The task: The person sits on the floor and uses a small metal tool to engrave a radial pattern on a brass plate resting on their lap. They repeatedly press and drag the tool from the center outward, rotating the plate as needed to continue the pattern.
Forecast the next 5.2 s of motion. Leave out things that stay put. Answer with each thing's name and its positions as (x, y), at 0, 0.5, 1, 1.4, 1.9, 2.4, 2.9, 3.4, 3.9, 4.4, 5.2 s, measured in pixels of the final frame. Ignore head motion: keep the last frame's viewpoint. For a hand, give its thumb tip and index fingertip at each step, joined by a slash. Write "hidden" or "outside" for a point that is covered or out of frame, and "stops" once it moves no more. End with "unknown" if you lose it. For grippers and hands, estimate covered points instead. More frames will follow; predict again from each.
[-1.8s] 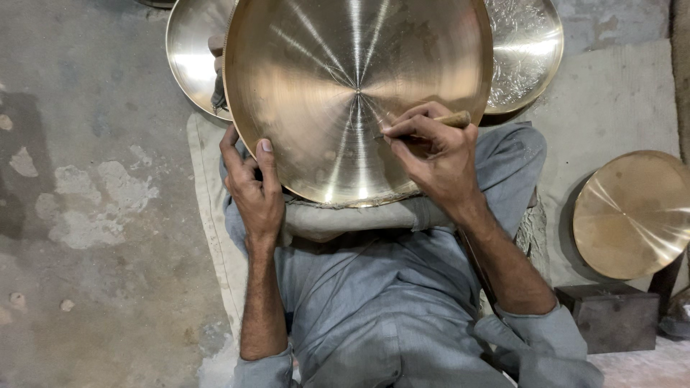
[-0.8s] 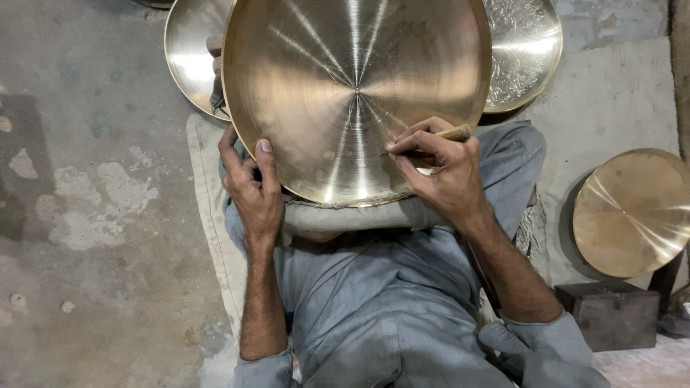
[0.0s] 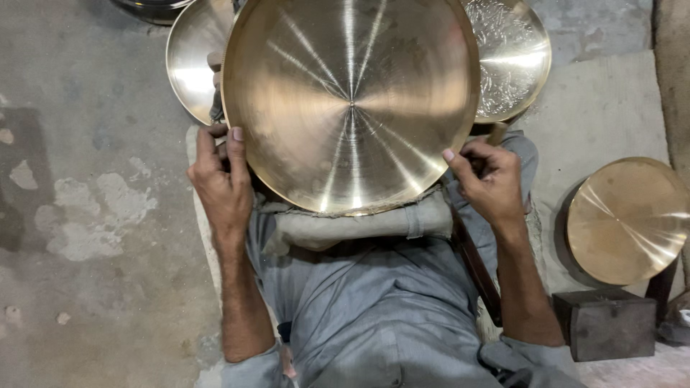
wood-handled engraving tool: (492, 142) (547, 28) (433, 106) (429, 100) (425, 98) (425, 99) (425, 104) (427, 113) (426, 121) (429, 134) (429, 145)
left hand: (233, 130)/(233, 130) (260, 162)/(241, 148) (259, 145)/(234, 124) (264, 153)/(239, 134) (265, 155)/(240, 135) (266, 155)/(241, 137) (264, 154)/(239, 136) (264, 154)/(249, 141) (263, 153)/(238, 135) stops
right hand: (456, 151)/(454, 161) (489, 27)/(494, 15) (383, 117)/(383, 104) (375, 114)/(378, 103) (373, 110)/(377, 99) (373, 110)/(379, 100) (372, 115)/(378, 105) (376, 123)/(380, 113) (380, 135)/(381, 127) (383, 146)/(383, 139) (387, 160)/(386, 153)

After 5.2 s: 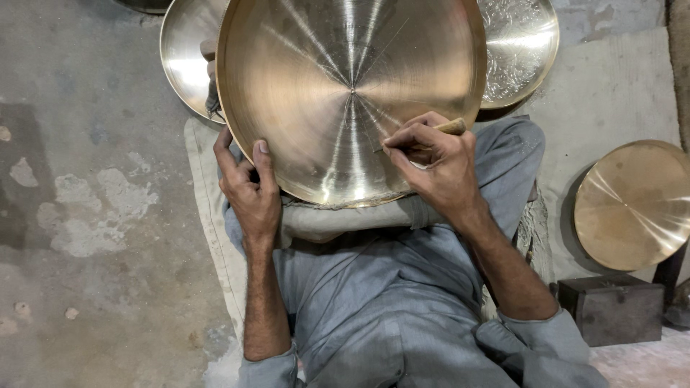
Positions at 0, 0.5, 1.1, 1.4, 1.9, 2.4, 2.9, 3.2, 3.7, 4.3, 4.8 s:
wood-handled engraving tool: (432, 133) (436, 139) (490, 136) (534, 28) (445, 95) (432, 84) (429, 85) (428, 84) (429, 84) (428, 86) (428, 95)
left hand: (261, 145)/(236, 126) (260, 144)/(237, 127) (236, 127)/(240, 138) (295, 184)/(283, 180) (260, 133)/(241, 112) (267, 142)/(242, 120) (266, 145)/(242, 123) stops
right hand: (390, 149)/(388, 142) (391, 154)/(390, 149) (456, 144)/(458, 158) (485, 39)/(479, 45) (411, 104)/(411, 79) (381, 100)/(382, 89) (375, 95)/(379, 83) (373, 95)/(380, 86) (372, 94)/(378, 86) (374, 97)/(377, 90) (374, 108)/(377, 99)

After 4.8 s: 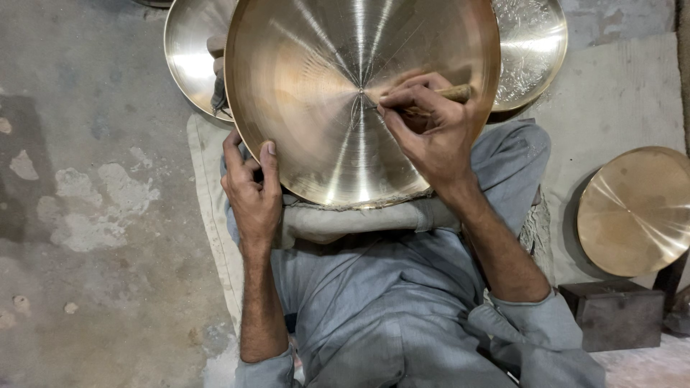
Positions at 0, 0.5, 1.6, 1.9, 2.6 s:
wood-handled engraving tool: (436, 97) (436, 107) (437, 129) (438, 136) (440, 145)
right hand: (381, 109)/(384, 100) (385, 119)/(387, 109) (392, 141)/(390, 133) (392, 148)/(390, 141) (393, 160)/(393, 155)

